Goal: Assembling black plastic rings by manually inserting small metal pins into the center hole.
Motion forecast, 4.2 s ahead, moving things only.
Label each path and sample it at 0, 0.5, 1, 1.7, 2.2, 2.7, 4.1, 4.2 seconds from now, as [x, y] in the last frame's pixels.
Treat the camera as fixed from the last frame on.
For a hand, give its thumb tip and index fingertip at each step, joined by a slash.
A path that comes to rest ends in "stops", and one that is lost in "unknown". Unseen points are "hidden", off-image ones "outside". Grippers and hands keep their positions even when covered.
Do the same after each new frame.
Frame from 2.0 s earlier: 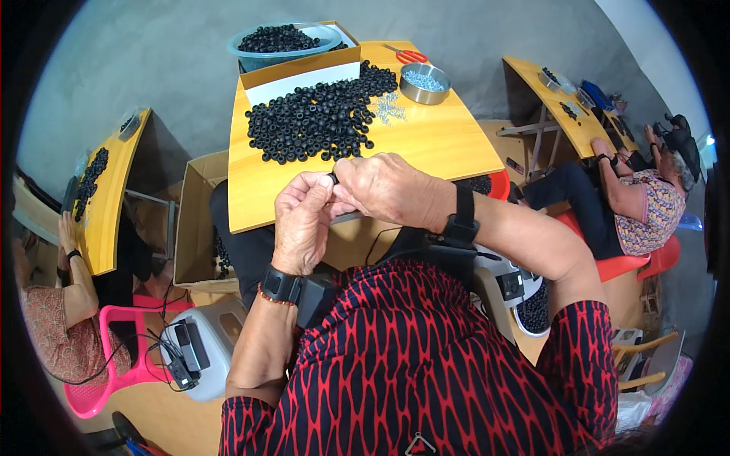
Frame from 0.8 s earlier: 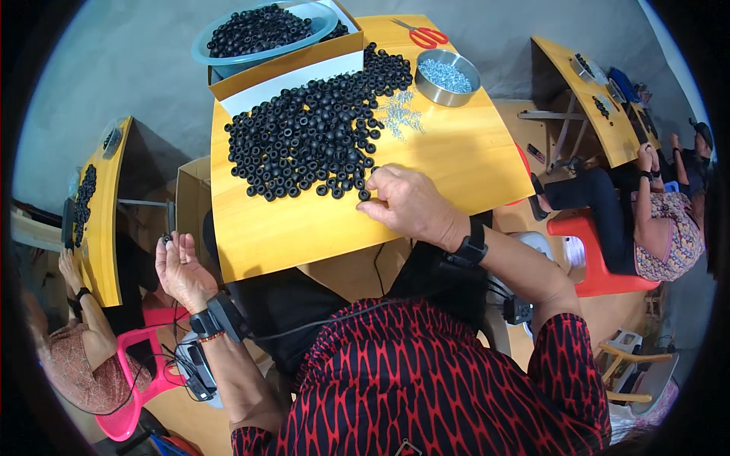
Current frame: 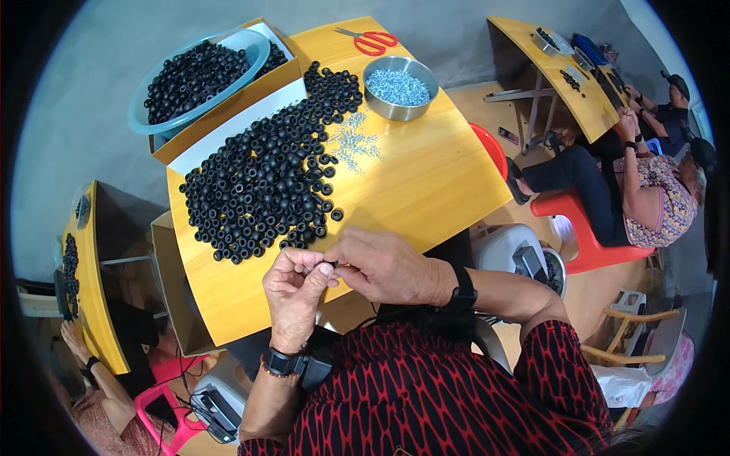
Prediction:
black plastic ring: [328, 266] [338, 255] [333, 251] [331, 254] [327, 255] [330, 255] [331, 263] [330, 262]
small metal pin: hidden hidden [356, 207] [327, 250] [324, 251] [329, 252] [332, 260] [331, 260]
right hand: [340, 271]/[334, 258] [367, 181]/[373, 173] [363, 212]/[367, 203] [352, 261]/[344, 248] [351, 258]/[332, 248] [353, 252]/[340, 247] [348, 229]/[341, 221] [349, 229]/[342, 221]

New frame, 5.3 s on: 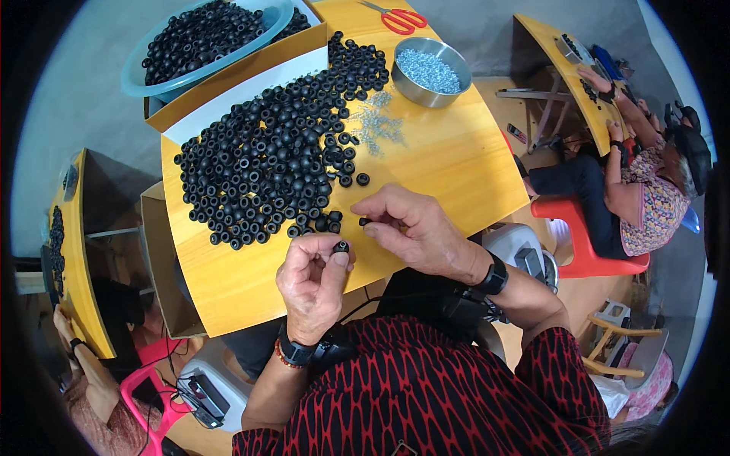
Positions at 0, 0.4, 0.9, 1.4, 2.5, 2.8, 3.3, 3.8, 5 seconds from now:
small black plastic insert: [365, 221] [358, 226] [346, 232] [349, 229] [349, 237] [350, 230] [347, 238] stops
right hand: [372, 225]/[365, 211] [364, 230]/[357, 223] [355, 236]/[351, 233] [359, 234]/[353, 227] [357, 240]/[353, 230] [361, 237]/[356, 226] [363, 245]/[355, 234] stops

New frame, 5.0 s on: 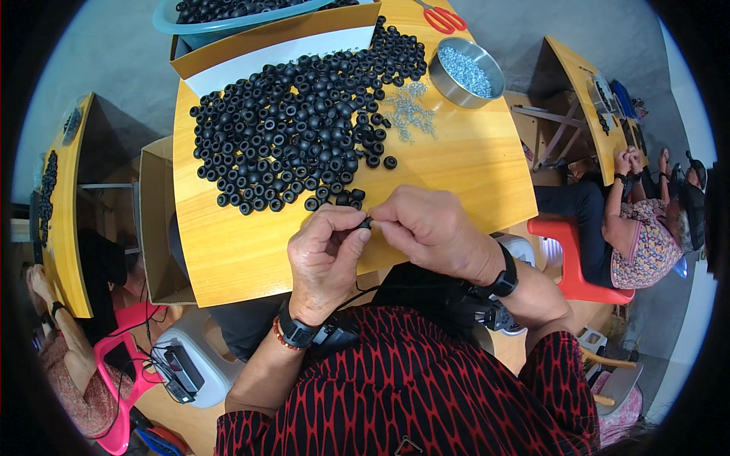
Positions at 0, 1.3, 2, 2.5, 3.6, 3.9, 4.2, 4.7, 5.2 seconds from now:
left hand: [364, 231]/[360, 219] [365, 233]/[358, 217] [358, 229]/[350, 218] [350, 225]/[342, 215] [351, 231]/[352, 229] [354, 230]/[354, 228] [362, 233]/[358, 230] [359, 229]/[354, 228] [355, 229]/[353, 228]
right hand: [382, 227]/[380, 218] [380, 225]/[379, 217] [372, 226]/[366, 213] [356, 237]/[351, 205] [359, 246]/[350, 218] [362, 245]/[356, 217] [369, 243]/[367, 211] [363, 242]/[362, 216] [360, 241]/[370, 225]

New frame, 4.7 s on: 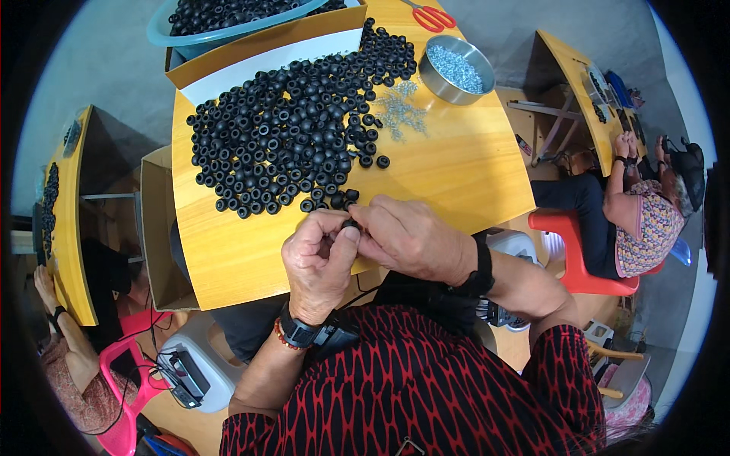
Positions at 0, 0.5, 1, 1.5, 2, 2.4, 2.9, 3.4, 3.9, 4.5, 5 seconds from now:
black plastic ring: [350, 226] [350, 226] [347, 225] [342, 223] [345, 223] [341, 220] [330, 223] [157, 245] hidden hidden hidden
black plastic ring: hidden hidden hidden hidden hidden hidden [348, 205] [348, 205] [358, 195] [345, 220] [347, 230]
left hand: [354, 228]/[350, 227] [351, 228]/[348, 227] [350, 229]/[345, 225] [348, 228]/[342, 223] [350, 227]/[343, 225] [348, 225]/[342, 222] [323, 227]/[330, 225] [155, 250]/[167, 242] [141, 254]/[139, 249] [289, 252]/[285, 237] [341, 236]/[335, 231]
right hand: [359, 240]/[356, 215] [355, 239]/[364, 223] [354, 238]/[358, 219] [356, 240]/[345, 206] [357, 239]/[344, 205] [354, 235]/[339, 199] [425, 189]/[424, 171] [356, 214]/[358, 189] [360, 205]/[355, 181] [368, 226]/[351, 215] [368, 228]/[360, 215]

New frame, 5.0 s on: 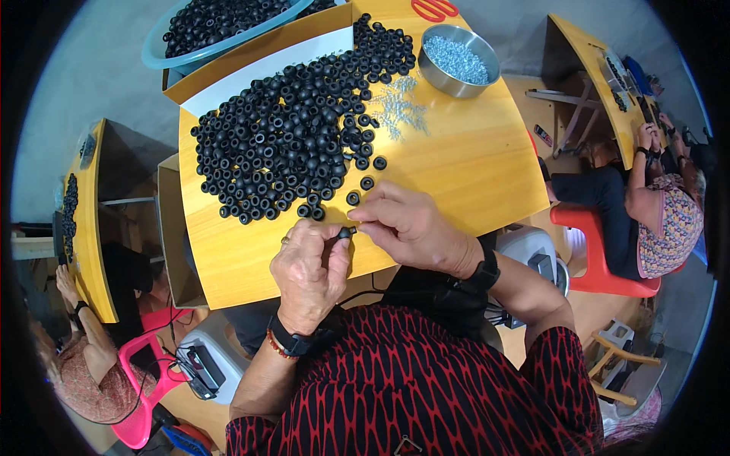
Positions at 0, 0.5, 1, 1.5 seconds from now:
black plastic ring: [344, 234] [341, 237] [323, 240] [326, 246]
small black plastic insert: [354, 229] [350, 231] [404, 198] [383, 186]
left hand: [341, 239]/[334, 234] [340, 243]/[333, 239] [326, 245]/[317, 243] [325, 250]/[317, 242]
right hand: [366, 232]/[358, 218] [363, 232]/[358, 224] [415, 208]/[413, 200] [392, 195]/[391, 185]

